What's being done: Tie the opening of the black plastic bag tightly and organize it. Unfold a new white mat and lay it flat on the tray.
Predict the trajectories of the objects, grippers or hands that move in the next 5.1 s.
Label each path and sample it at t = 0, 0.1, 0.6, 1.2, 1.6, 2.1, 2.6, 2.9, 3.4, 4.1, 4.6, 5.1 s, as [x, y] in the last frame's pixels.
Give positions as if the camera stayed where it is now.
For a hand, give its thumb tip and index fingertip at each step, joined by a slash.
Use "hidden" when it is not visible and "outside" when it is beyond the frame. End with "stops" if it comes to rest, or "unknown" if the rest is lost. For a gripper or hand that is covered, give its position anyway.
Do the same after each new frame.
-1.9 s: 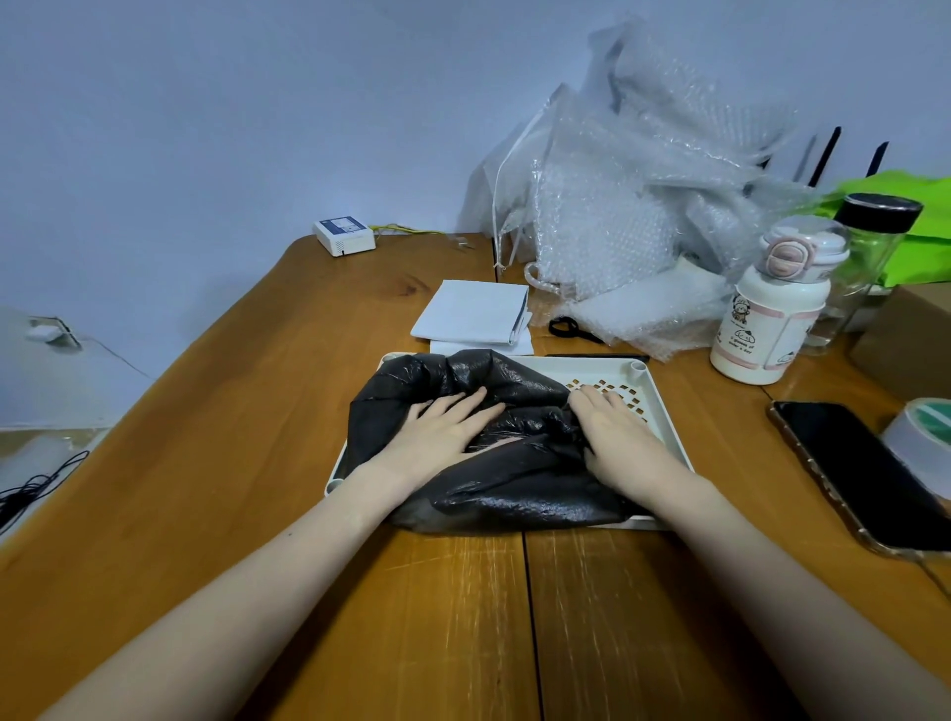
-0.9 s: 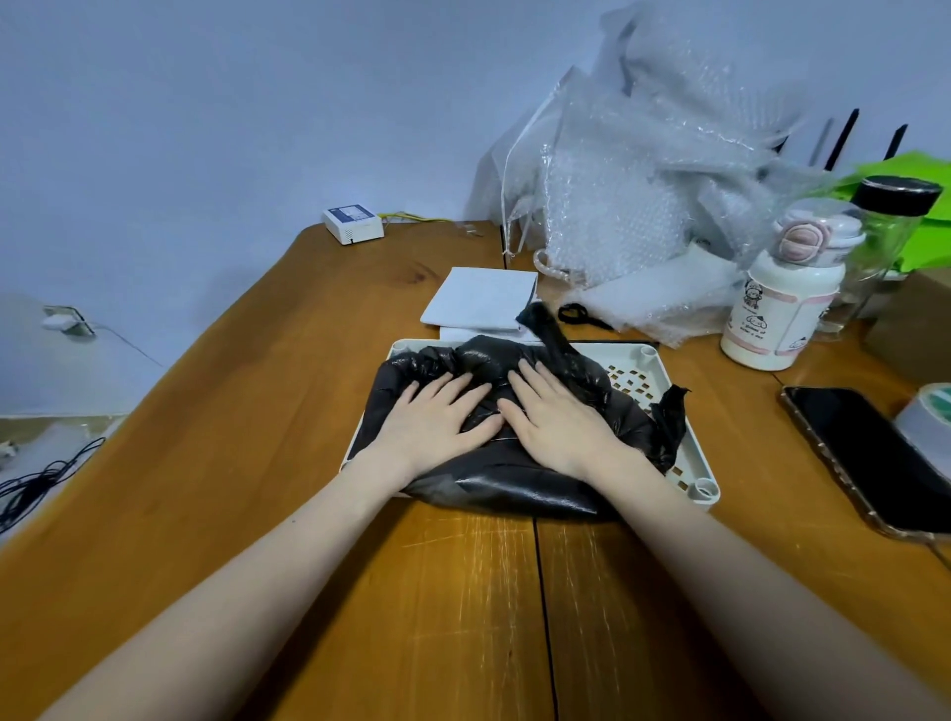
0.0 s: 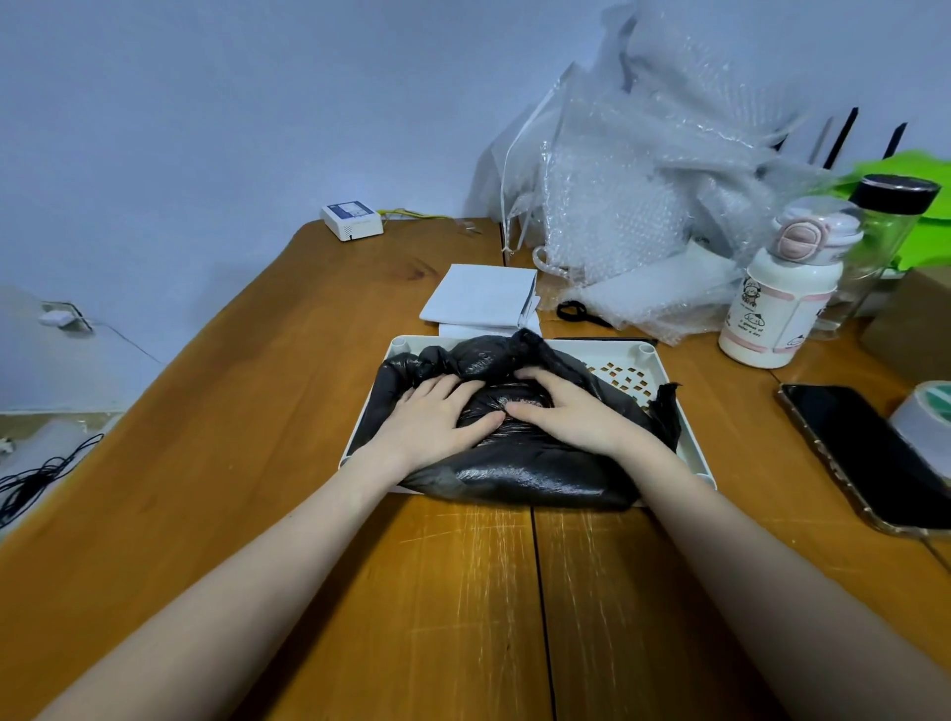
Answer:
black plastic bag: [508, 428] [512, 425] [512, 443] [531, 431] [498, 342] [357, 209] [283, 165] [304, 228] [309, 287] [317, 287] [308, 305] [308, 305]
left hand: [498, 411]/[484, 376] [501, 409]/[483, 370] [596, 389]/[593, 339] [601, 345]/[615, 294] [554, 397]/[496, 254] [342, 261]/[347, 275] [288, 218]/[313, 216] [286, 269]/[306, 251] [283, 273]/[297, 259] [338, 313]/[329, 272] [449, 310]/[456, 287] [494, 314]/[501, 292]
right hand: [506, 401]/[507, 371] [530, 388]/[520, 357] [671, 448]/[629, 406] [606, 370]/[587, 320] [551, 240]/[524, 249] [392, 120]/[358, 120] [331, 165]/[313, 176] [333, 233]/[326, 252] [299, 344]/[300, 350] [371, 282]/[361, 265] [505, 295]/[494, 272] [521, 322]/[518, 288]

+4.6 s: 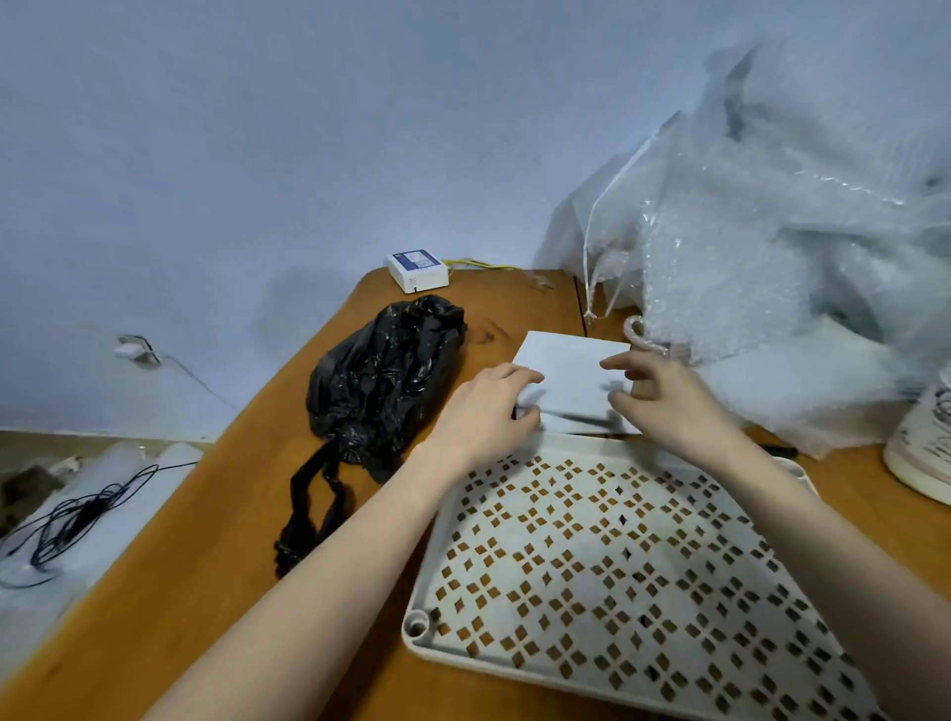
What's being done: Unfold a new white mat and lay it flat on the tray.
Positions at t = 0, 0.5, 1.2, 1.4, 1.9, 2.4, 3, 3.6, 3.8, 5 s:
white mat with gray inner panel: [572, 375] [581, 366] [614, 341] [660, 382] [720, 471] [667, 461] [766, 537] [870, 630] [834, 602] outside
left hand: [535, 401]/[542, 370] [583, 402]/[590, 372] [541, 275]/[521, 252] [614, 314]/[574, 297] [624, 361]/[639, 385] [544, 326]/[549, 316] [596, 268]/[489, 196] [738, 374]/[709, 357] [636, 327]/[632, 338] [821, 345]/[796, 425]
right hand: [608, 390]/[593, 359] [624, 421]/[617, 375] [678, 328]/[674, 293] [683, 336]/[714, 289] [744, 361]/[732, 317] [765, 432]/[762, 340] [719, 343]/[702, 355] [837, 291]/[766, 361] [807, 316]/[782, 330] [817, 360]/[831, 335]

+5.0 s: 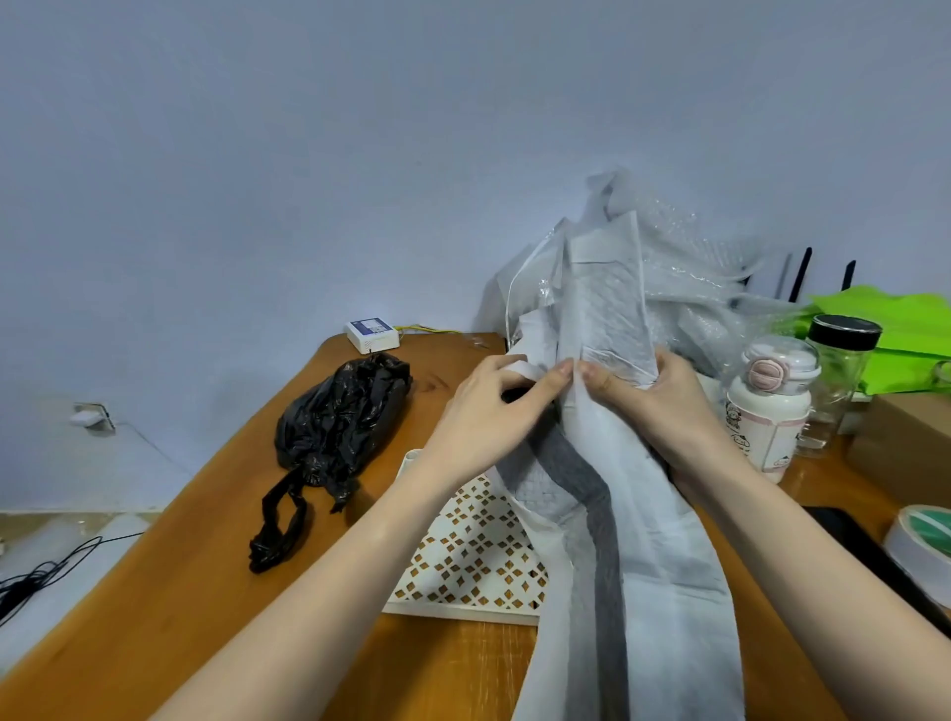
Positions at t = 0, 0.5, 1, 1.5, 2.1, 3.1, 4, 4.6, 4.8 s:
white mat with gray inner panel: [609, 498] [578, 483] [558, 478] [517, 520] [494, 597] [562, 608] [558, 605] [467, 540] [475, 539]
left hand: [573, 359]/[573, 404] [524, 353]/[510, 398] [499, 348]/[498, 392] [397, 346]/[409, 374] [423, 474]/[401, 412] [472, 537]/[432, 491] [467, 518]/[464, 495] [343, 372]/[370, 367] [360, 420]/[370, 380]
right hand: [576, 368]/[577, 353] [584, 367]/[556, 372] [581, 396]/[581, 413] [631, 397]/[635, 383] [521, 453]/[509, 453] [555, 509]/[570, 459] [557, 518]/[557, 465] [606, 432]/[594, 387] [607, 457]/[623, 412]

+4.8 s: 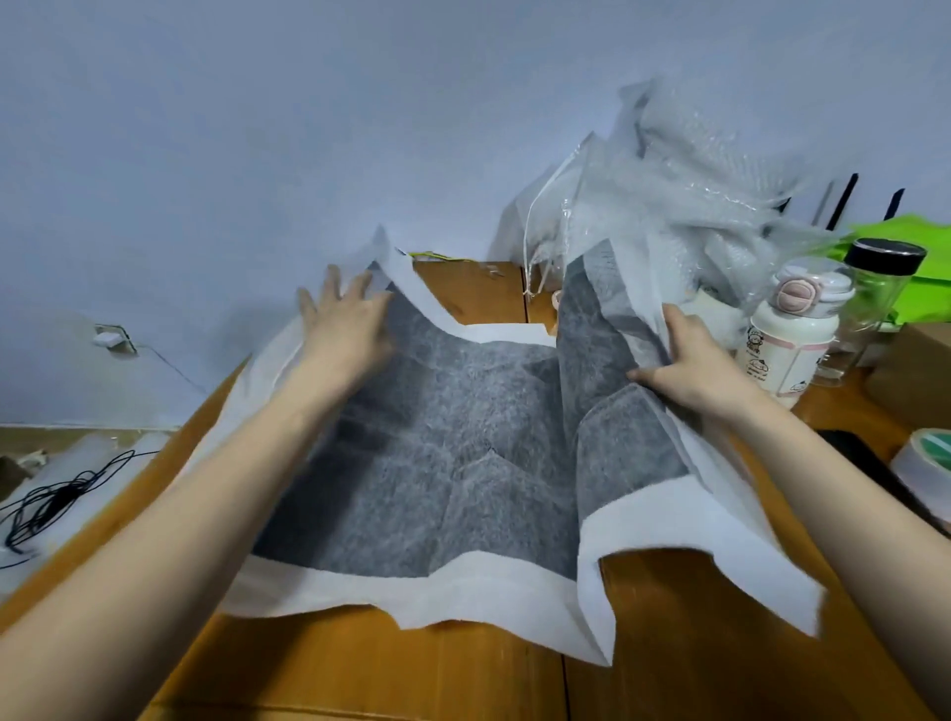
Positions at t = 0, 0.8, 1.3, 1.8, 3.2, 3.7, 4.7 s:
white mat with gray inner panel: [490, 446] [486, 463] [463, 469] [376, 478] [419, 497] [475, 482] [540, 429]
left hand: [379, 331]/[388, 292] [601, 382]/[603, 366] [502, 231]/[536, 260] [346, 291]/[366, 322] [336, 397]/[345, 386] [385, 378]/[393, 369] [494, 342]/[468, 285]
right hand: [625, 372]/[644, 330] [658, 307]/[651, 324] [558, 246]/[512, 289] [346, 307]/[315, 318] [503, 411]/[537, 389] [580, 375]/[580, 366] [647, 318]/[642, 333]

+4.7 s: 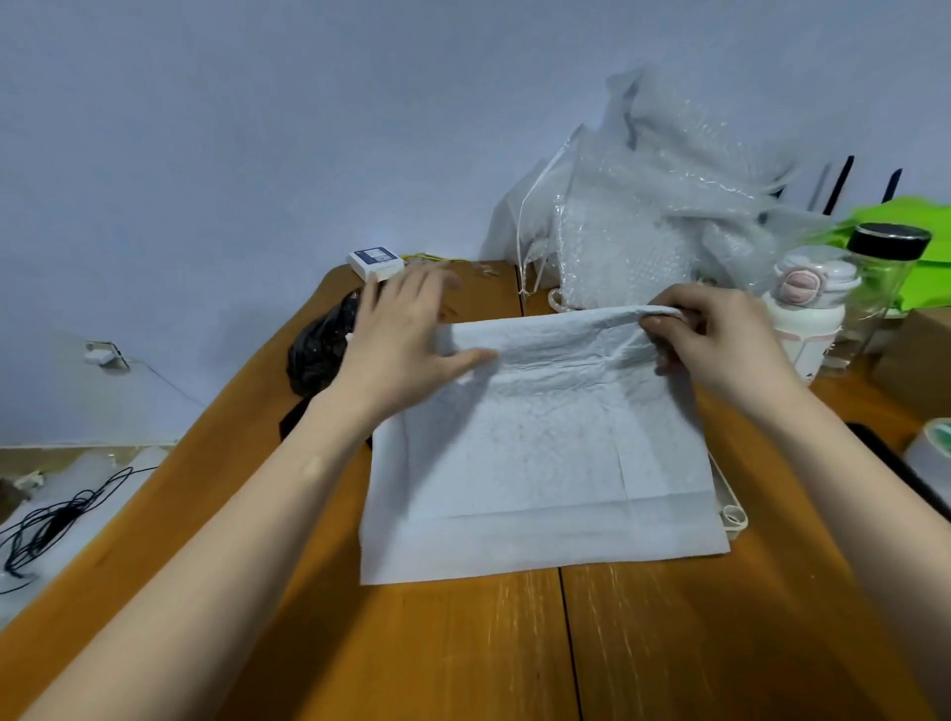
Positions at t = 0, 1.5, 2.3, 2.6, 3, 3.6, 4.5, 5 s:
white mat with gray inner panel: [542, 439] [557, 406] [544, 423] [544, 425] [540, 432] [537, 433] stops
left hand: [490, 350]/[461, 292] [510, 467]/[529, 444] [543, 488]/[507, 483] [537, 485]/[501, 495] [510, 391]/[504, 368] [530, 419]/[531, 392] [508, 413]/[503, 393] [499, 419]/[471, 389]
right hand: [648, 318]/[644, 335] [600, 456]/[577, 444] [573, 468]/[574, 481] [582, 473]/[578, 486] [584, 394]/[577, 372] [532, 430]/[531, 393] [555, 421]/[567, 393] [577, 419]/[605, 391]

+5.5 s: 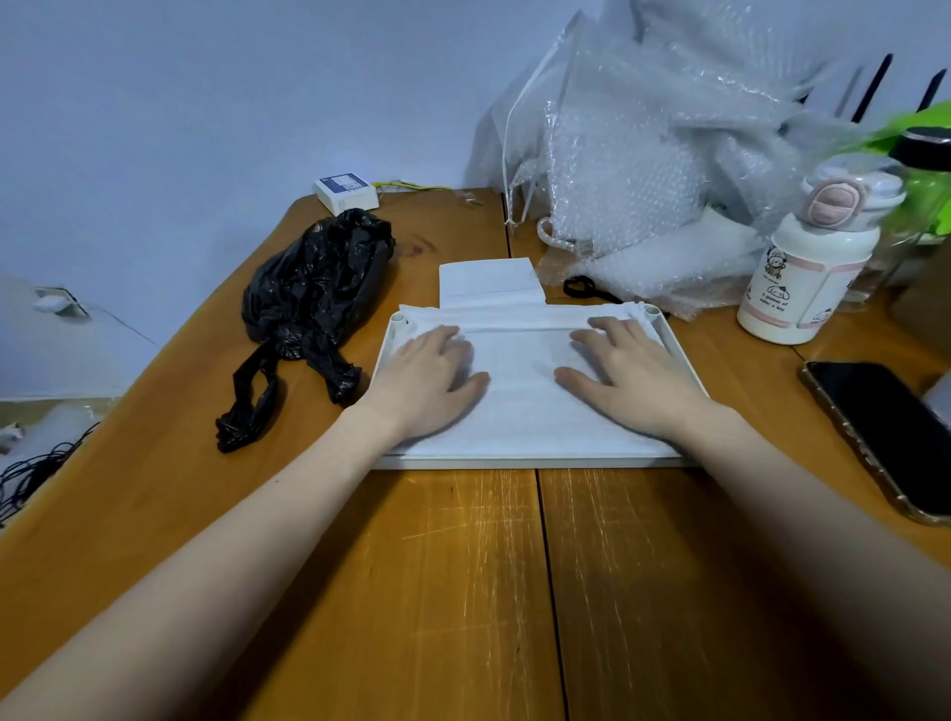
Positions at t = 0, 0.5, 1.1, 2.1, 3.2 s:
left hand: [490, 371]/[469, 346] [519, 449]/[494, 364] [443, 447]/[443, 369] [513, 375]/[504, 339] [473, 370]/[437, 321]
right hand: [558, 369]/[571, 330] [526, 451]/[522, 354] [626, 445]/[611, 367] [539, 377]/[545, 338] [565, 369]/[610, 317]

